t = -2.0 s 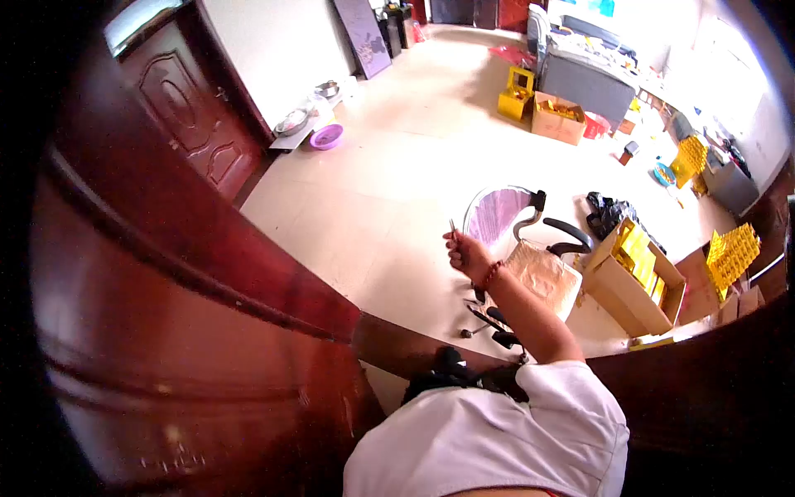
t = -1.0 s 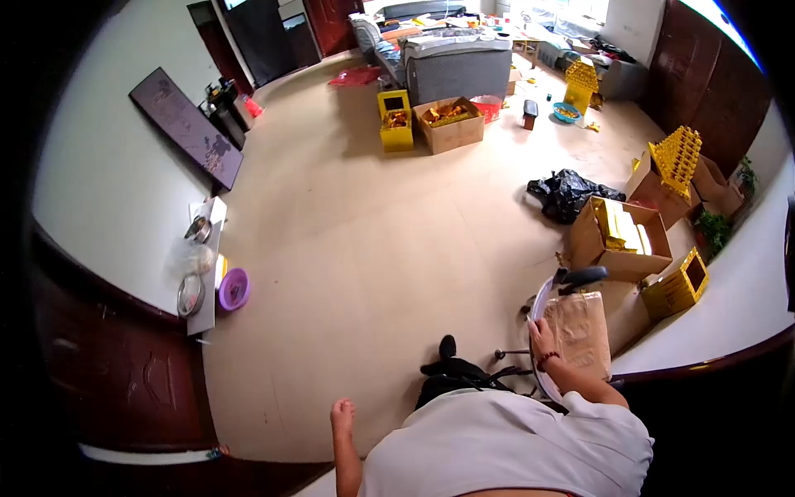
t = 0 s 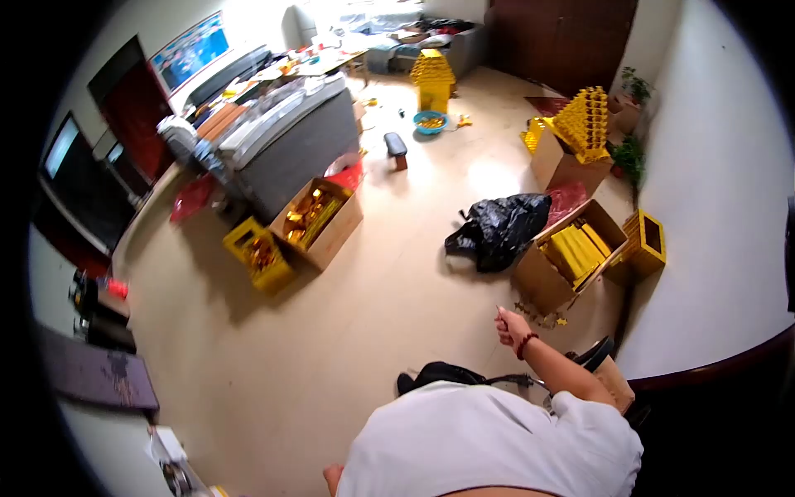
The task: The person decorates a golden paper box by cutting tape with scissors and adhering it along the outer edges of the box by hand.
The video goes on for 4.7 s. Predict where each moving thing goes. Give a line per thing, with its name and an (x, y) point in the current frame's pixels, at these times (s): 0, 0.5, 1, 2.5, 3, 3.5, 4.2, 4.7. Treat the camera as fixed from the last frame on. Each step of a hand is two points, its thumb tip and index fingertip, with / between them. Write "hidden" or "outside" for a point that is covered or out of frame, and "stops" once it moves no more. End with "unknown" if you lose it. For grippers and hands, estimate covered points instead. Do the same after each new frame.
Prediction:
small purple-handled scissors: (501, 313) (514, 245) (494, 157) (524, 94) (529, 100) (542, 102) (533, 116) (531, 119)
left hand: (341, 446)/(343, 446) (350, 221)/(352, 222) (336, 256)/(336, 261) (409, 103)/(408, 106) (502, 75)/(503, 77) (528, 100)/(529, 102) (535, 120)/(537, 121) (534, 121)/(533, 121)
right hand: (501, 308)/(499, 321) (520, 239)/(515, 246) (495, 156)/(490, 162) (527, 92)/(521, 93) (535, 99)/(530, 100) (545, 102)/(540, 101) (534, 116)/(530, 114) (532, 119)/(529, 117)

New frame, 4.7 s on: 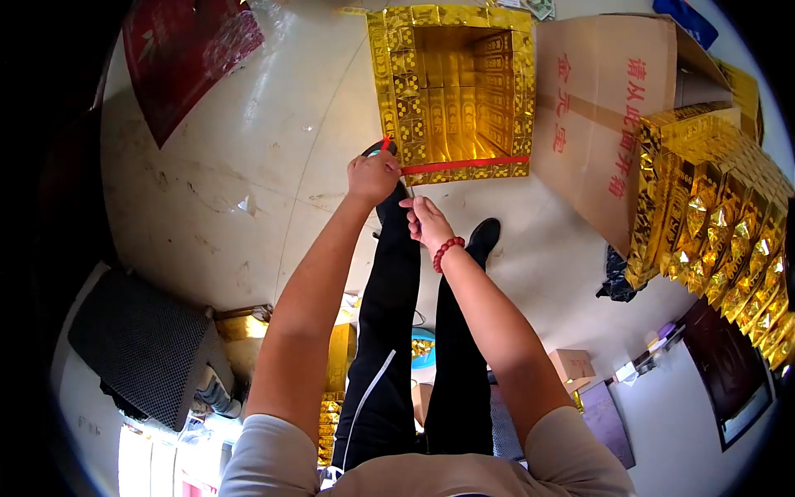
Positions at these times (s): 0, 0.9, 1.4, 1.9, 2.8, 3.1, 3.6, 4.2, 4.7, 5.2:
small purple-handled scissors: (410, 195) (401, 183) (403, 179) (406, 181) (404, 181) stops
roll of red and black tape: (379, 149) (383, 144) (382, 146) (385, 145) (383, 146) (369, 145) (378, 149) (381, 146) (364, 125) (362, 147)
left hand: (397, 171)/(391, 169) (394, 169)/(391, 168) (392, 165)/(390, 167) (394, 166)/(390, 167) (391, 167)/(390, 171) (391, 166)/(390, 164) (391, 169)/(388, 169) (389, 169)/(389, 170) (387, 157)/(391, 158) (383, 167)/(385, 167)
right hand: (417, 195)/(402, 206) (405, 181)/(391, 188) (404, 180)/(395, 192) (406, 176)/(400, 191) (406, 176)/(394, 193) (403, 177)/(399, 193) (405, 172)/(402, 188) (404, 173)/(397, 190) (401, 169)/(398, 186) (401, 168)/(395, 184)

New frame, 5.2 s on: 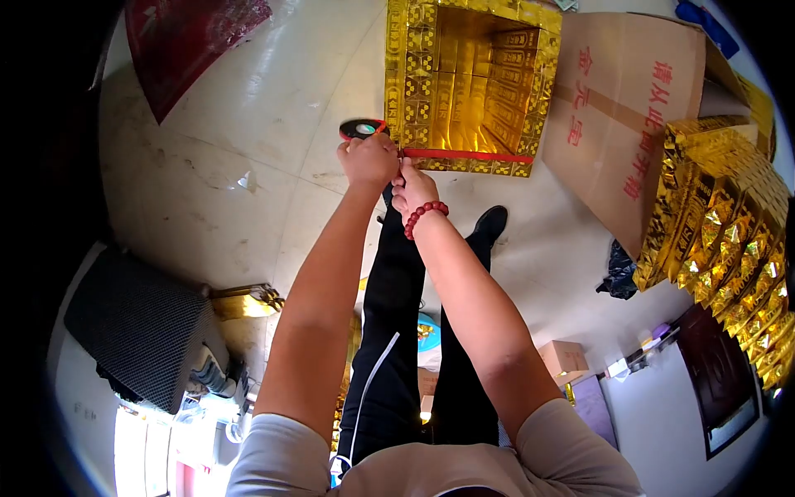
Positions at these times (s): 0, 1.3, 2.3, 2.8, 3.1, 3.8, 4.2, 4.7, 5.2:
small purple-handled scissors: (401, 164) (381, 271) (497, 441) (491, 455) (501, 441) outside outside (607, 416) (623, 413)
roll of red and black tape: (363, 129) (322, 190) (459, 355) (502, 364) (518, 348) outside outside (626, 287) (651, 294)
left hand: (385, 152)/(386, 151) (337, 274)/(336, 267) (445, 395)/(443, 388) (457, 402)/(460, 390) (464, 386)/(458, 348) (375, 335)/(330, 224) (376, 239)/(377, 195) (417, 156)/(399, 134) (433, 194)/(424, 155)
right hand: (404, 154)/(397, 170) (378, 268)/(374, 252) (480, 419)/(490, 437) (499, 428)/(499, 437) (512, 410)/(513, 423) outside outside (602, 383)/(615, 387) (613, 387)/(639, 385)

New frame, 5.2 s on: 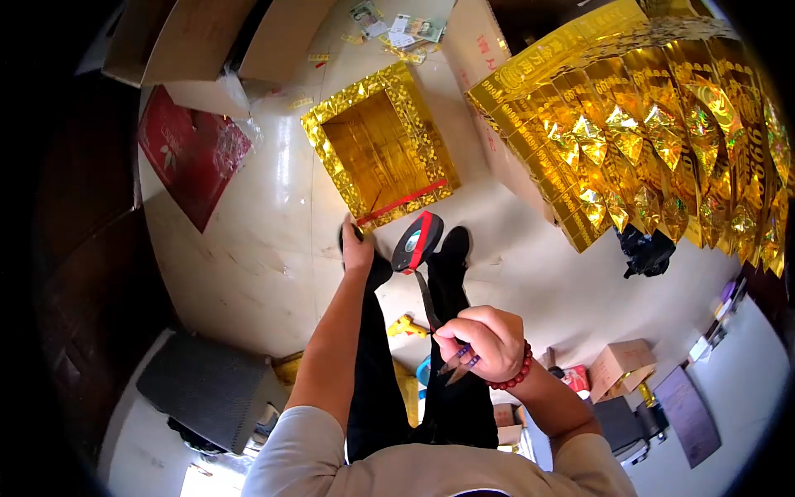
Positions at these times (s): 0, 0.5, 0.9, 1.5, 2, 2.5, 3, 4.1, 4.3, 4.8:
small purple-handled scissors: (460, 363) (281, 315) (361, 317) (366, 250) (364, 233) (368, 229) (369, 227) stops
roll of red and black tape: (417, 242) (331, 182) (266, 191) (272, 133) (299, 115) (304, 102) stops
left hand: (365, 238)/(351, 214) (338, 242)/(327, 189) (259, 198)/(263, 180) (267, 128)/(291, 122) (291, 116)/(307, 106) (289, 106)/(308, 103) (292, 105)/(313, 104) stops
right hand: (445, 337)/(445, 327) (274, 284)/(279, 274) (344, 289)/(344, 294) (359, 231)/(355, 235) (363, 218)/(359, 221) (368, 216)/(367, 220) stops

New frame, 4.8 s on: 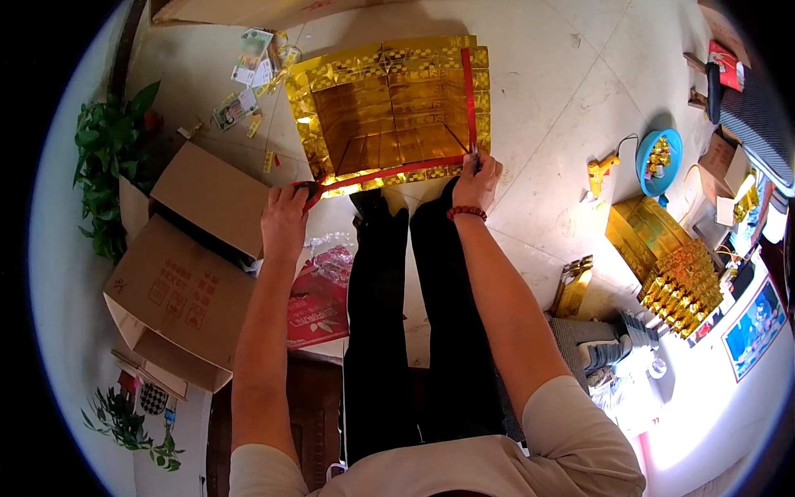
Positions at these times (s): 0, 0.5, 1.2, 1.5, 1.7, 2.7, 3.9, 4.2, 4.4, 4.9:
small purple-handled scissors: (478, 160) (478, 161) (479, 158) (478, 158) (478, 159) (507, 155) (523, 136) (531, 138) (468, 163) (350, 205)
roll of red and black tape: (303, 195) (304, 196) (289, 194) (292, 192) (293, 192) (301, 187) (321, 182) stops
left hand: (305, 210)/(303, 191) (302, 211)/(303, 195) (296, 199)/(297, 190) (300, 193)/(299, 187) (300, 192)/(299, 187) (306, 192)/(304, 165) (334, 187)/(325, 174) stops
right hand: (469, 156)/(478, 160) (467, 155)/(478, 157) (468, 156)/(482, 156) (468, 155)/(481, 155) (469, 155)/(482, 155) (488, 155)/(499, 153) (510, 137)/(512, 138) (520, 136)/(527, 133) (466, 166)/(460, 165) (354, 203)/(346, 220)

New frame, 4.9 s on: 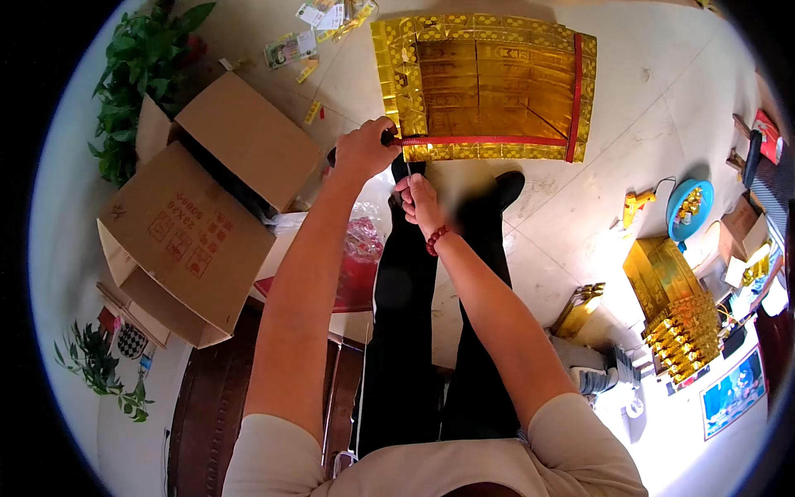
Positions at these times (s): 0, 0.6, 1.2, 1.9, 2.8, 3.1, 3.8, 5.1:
small purple-handled scissors: (409, 175) (408, 170) (404, 157) (403, 150) (407, 172) (430, 158) (410, 138) (401, 127)
roll of red and black tape: (379, 140) (381, 140) (385, 143) (384, 139) (359, 175) (358, 207) (410, 189) (405, 180)
left hand: (398, 147)/(390, 132) (395, 151)/(388, 139) (398, 157)/(395, 145) (398, 153)/(396, 141) (366, 188)/(362, 176) (368, 186)/(364, 190) (408, 157)/(400, 164) (406, 141)/(404, 164)
right hand: (414, 174)/(400, 190) (413, 165)/(397, 181) (410, 153)/(397, 172) (410, 146)/(402, 168) (421, 180)/(424, 175) (431, 161)/(432, 149) (412, 141)/(414, 133) (410, 134)/(414, 121)

